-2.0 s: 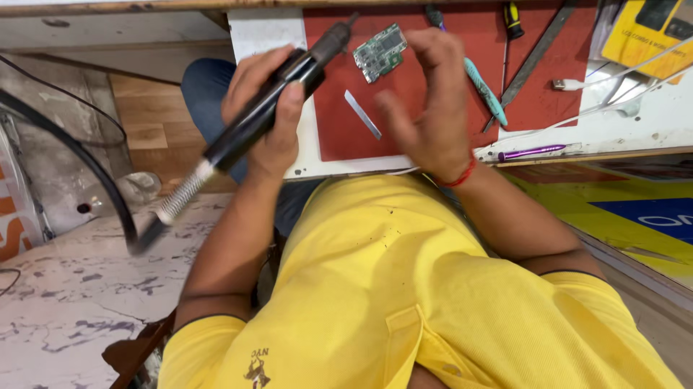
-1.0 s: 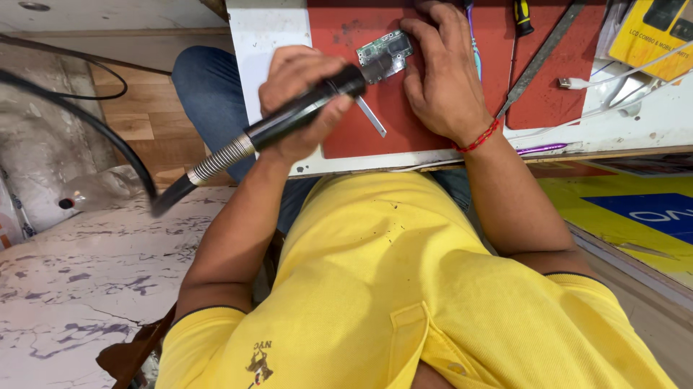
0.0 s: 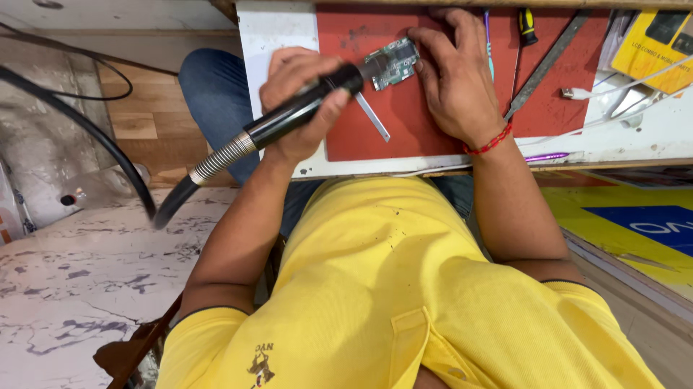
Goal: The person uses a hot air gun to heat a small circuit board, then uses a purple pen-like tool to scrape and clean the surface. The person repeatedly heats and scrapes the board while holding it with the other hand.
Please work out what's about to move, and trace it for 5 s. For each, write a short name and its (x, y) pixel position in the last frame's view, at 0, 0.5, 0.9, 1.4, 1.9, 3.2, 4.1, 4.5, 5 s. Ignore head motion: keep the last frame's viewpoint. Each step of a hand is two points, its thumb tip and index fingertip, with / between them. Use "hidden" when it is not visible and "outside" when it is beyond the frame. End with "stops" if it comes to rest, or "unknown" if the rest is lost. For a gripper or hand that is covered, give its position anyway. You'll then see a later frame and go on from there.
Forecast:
black hot air gun: (301, 108) (320, 90) (325, 65) (360, 29) (385, 20) (396, 18) (390, 17) (389, 27) (380, 8)
small green circuit board: (392, 64) (403, 35) (411, 24) outside outside outside outside outside outside
left hand: (353, 106)/(341, 76) (363, 79)/(352, 51) (379, 63)/(362, 27) (409, 22)/outside (433, 14)/outside (445, 3)/outside outside (439, 9)/outside outside
right hand: (422, 65)/(414, 36) (429, 44)/(420, 7) (434, 35)/outside (464, 1)/outside outside outside outside outside outside

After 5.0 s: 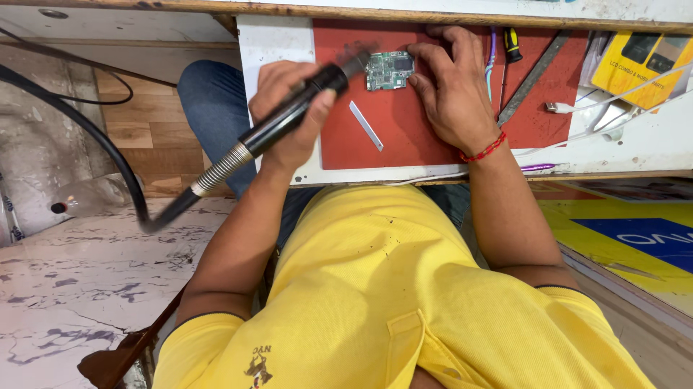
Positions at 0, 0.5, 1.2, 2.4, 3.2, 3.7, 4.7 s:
black hot air gun: (292, 110) (302, 107) (307, 108) (303, 149) (306, 166) (302, 156) (300, 137)
small green circuit board: (389, 70) (386, 72) (393, 67) (388, 90) (381, 117) (383, 110) (387, 83)
left hand: (333, 94)/(316, 70) (343, 94)/(330, 71) (351, 99)/(344, 78) (342, 143)/(335, 116) (345, 161)/(331, 128) (342, 150)/(331, 120) (344, 134)/(333, 107)
right hand: (410, 81)/(413, 50) (408, 82)/(412, 53) (416, 74)/(418, 46) (400, 110)/(408, 70) (405, 126)/(404, 100) (407, 116)/(407, 91) (411, 94)/(415, 66)

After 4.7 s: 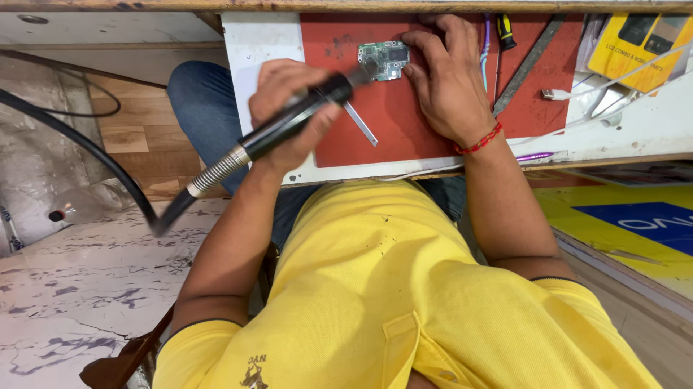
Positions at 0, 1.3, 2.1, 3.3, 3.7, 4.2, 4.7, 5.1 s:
black hot air gun: (296, 117) (289, 103) (285, 119) (303, 124) (316, 134) (322, 127) (326, 118) (316, 107)
small green circuit board: (383, 61) (385, 48) (386, 70) (385, 79) (387, 71) (389, 66) stops
left hand: (341, 111)/(328, 85) (332, 89)/(322, 71) (322, 102)/(307, 78) (345, 114)/(331, 87) (360, 131)/(347, 101) (362, 124)/(351, 90) (367, 118)/(355, 83) (361, 104)/(344, 72)
right hand: (408, 71)/(411, 40) (410, 59)/(412, 29) (412, 81)/(412, 52) (412, 85)/(410, 56) (414, 75)/(413, 48) unknown

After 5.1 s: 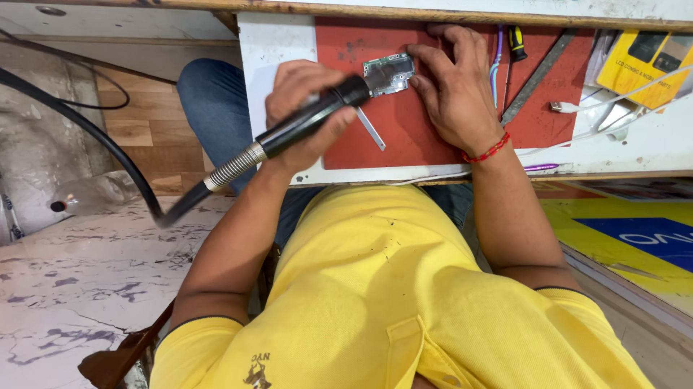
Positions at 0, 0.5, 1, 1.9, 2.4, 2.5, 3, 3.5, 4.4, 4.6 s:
black hot air gun: (312, 118) (311, 130) (306, 128) (314, 129) (316, 131) (303, 115) (291, 109) (287, 115) (308, 127) (302, 120)
left hand: (357, 117)/(341, 84) (353, 126)/(341, 99) (345, 116)/(331, 89) (358, 128)/(346, 94) (358, 130)/(346, 97) (344, 108)/(328, 77) (332, 99)/(317, 70) (328, 105)/(315, 76) (345, 117)/(332, 88) (349, 113)/(336, 85)
right hand: (413, 80)/(413, 49) (416, 79)/(418, 53) (401, 88)/(414, 48) (416, 85)/(413, 54) (410, 85)/(406, 57) (411, 83)/(407, 55) (411, 84)/(405, 55) (404, 88)/(401, 59) (410, 75)/(408, 47) (410, 74)/(407, 44)

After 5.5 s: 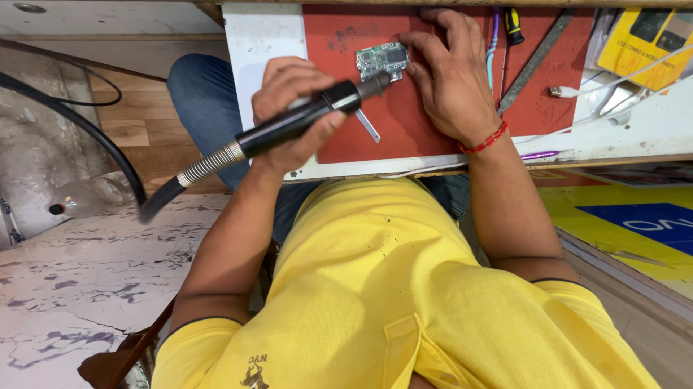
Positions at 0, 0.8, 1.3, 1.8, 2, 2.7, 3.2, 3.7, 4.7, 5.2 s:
black hot air gun: (298, 120) (282, 129) (281, 125) (288, 113) (295, 111) (299, 107) (303, 106) (296, 105) (295, 122) (294, 129)
left hand: (348, 119)/(335, 88) (324, 113)/(305, 86) (323, 110)/(303, 81) (333, 103)/(314, 74) (336, 102)/(317, 71) (340, 97)/(320, 67) (345, 96)/(327, 66) (340, 95)/(324, 66) (340, 114)/(325, 84) (338, 121)/(322, 92)
right hand: (413, 70)/(408, 41) (398, 88)/(402, 47) (397, 92)/(397, 53) (407, 70)/(407, 37) (406, 72)/(405, 44) (414, 68)/(412, 36) (414, 68)/(410, 38) (412, 69)/(409, 38) (408, 75)/(404, 46) (415, 75)/(414, 46)

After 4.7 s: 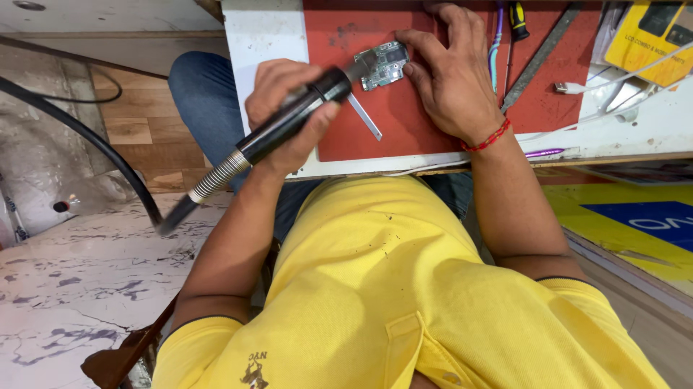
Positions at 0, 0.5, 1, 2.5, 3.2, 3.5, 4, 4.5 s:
black hot air gun: (293, 117) (293, 124) (305, 124) (312, 129) (306, 130) (296, 135) (295, 146) (303, 148)
left hand: (339, 109)/(324, 78) (337, 116)/(321, 86) (351, 118)/(332, 88) (355, 122)/(339, 90) (350, 125)/(331, 92) (341, 131)/(325, 97) (336, 137)/(318, 105) (344, 140)/(330, 107)

